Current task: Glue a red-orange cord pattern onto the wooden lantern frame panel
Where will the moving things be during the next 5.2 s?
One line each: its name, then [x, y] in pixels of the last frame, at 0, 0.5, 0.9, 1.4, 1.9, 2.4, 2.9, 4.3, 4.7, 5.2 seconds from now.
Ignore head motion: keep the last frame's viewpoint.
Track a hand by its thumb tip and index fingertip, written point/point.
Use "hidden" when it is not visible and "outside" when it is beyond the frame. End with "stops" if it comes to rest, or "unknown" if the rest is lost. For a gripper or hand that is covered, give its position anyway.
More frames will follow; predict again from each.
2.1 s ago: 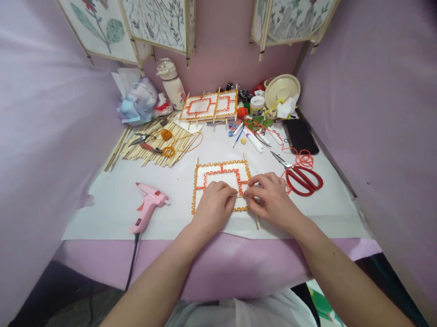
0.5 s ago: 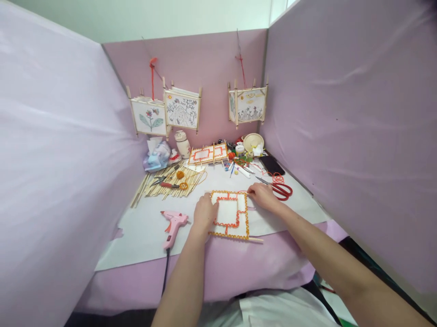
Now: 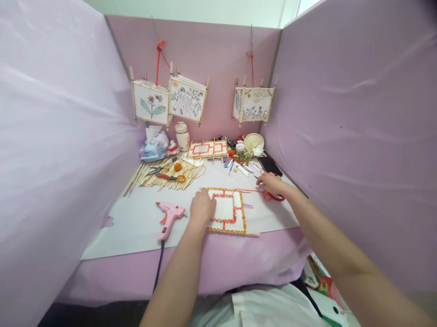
pink hot glue gun: [170, 216] [170, 216] [170, 216] [171, 212] [172, 203] [219, 188] [219, 190] hidden [217, 191] [218, 191]
red-orange cord: [254, 189] [242, 174] [245, 182] [244, 182] [246, 185] stops
left hand: [211, 198]/[206, 194] [210, 197]/[205, 194] [210, 196]/[201, 193] [176, 217]/[163, 214] [176, 203]/[175, 210] [223, 190]/[221, 199] [223, 194]/[221, 204] unknown
right hand: [261, 188]/[258, 187] [249, 173]/[248, 173] [249, 183]/[244, 180] [248, 183]/[243, 182] [250, 185]/[245, 185] [248, 187]/[243, 187] stops

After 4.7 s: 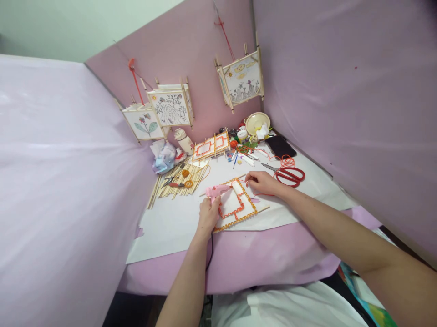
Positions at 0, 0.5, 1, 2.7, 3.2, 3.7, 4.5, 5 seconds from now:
pink hot glue gun: [215, 193] [215, 193] [215, 193] hidden [172, 211] [180, 214] stops
red-orange cord: [247, 181] [247, 180] [246, 181] [247, 180] [246, 180] [235, 189] [233, 190] [231, 189]
right hand: [251, 182]/[246, 184] [251, 182]/[246, 183] [251, 182]/[246, 184] [251, 182]/[246, 184] [249, 181]/[245, 181] [241, 193]/[242, 194] [235, 180]/[230, 183] [233, 182]/[229, 185]

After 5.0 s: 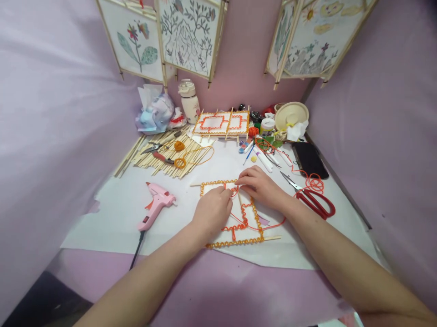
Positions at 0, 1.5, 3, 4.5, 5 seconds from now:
red-orange cord: [236, 193] [243, 216] [264, 182] [241, 190] [240, 191]
left hand: [228, 197]/[231, 199] [219, 194]/[220, 200] [227, 195]/[234, 196] [236, 197]/[237, 197] [235, 197]/[236, 197]
right hand: [241, 186]/[235, 187] [243, 190]/[240, 193] [276, 177]/[276, 182] [245, 188]/[247, 191] [245, 187]/[248, 191]

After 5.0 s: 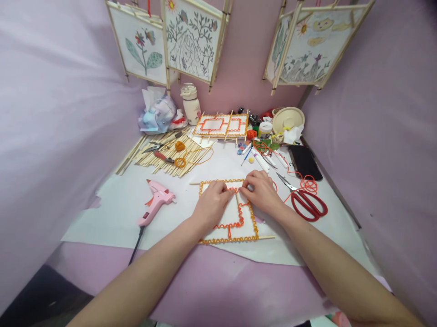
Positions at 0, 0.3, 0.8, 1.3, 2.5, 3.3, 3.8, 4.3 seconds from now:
red-orange cord: [238, 190] [237, 190] [238, 190] [238, 189] [237, 189] [247, 189] [242, 197] [237, 198]
left hand: [233, 196]/[233, 196] [229, 191]/[231, 192] [234, 190]/[234, 193] [233, 190]/[234, 193] [232, 194]/[235, 195] [225, 191]/[230, 192] [241, 196]/[243, 210] [230, 197]/[235, 196]
right hand: [242, 187]/[245, 191] [241, 188]/[245, 192] [242, 188]/[245, 191] [243, 186]/[244, 189] [244, 193]/[237, 194] [260, 191]/[256, 189] [246, 200]/[245, 204] [245, 198]/[241, 202]

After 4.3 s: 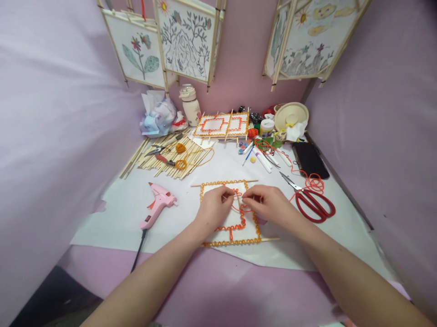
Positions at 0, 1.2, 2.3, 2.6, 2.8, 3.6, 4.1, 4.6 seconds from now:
red-orange cord: [238, 200] [236, 201] [238, 197] [238, 197] [239, 196] [242, 204] [242, 180] [243, 176]
left hand: [231, 198]/[236, 198] [227, 196]/[229, 200] [233, 194]/[233, 200] [233, 194]/[233, 199] [232, 195]/[233, 198] [192, 205]/[195, 201] [159, 222]/[148, 208] [163, 204]/[157, 205]
right hand: [246, 200]/[242, 204] [243, 193]/[242, 195] [245, 194]/[242, 194] [245, 194]/[242, 194] [248, 193]/[245, 192] [263, 204]/[259, 205] [250, 178]/[251, 181] [250, 177]/[250, 180]

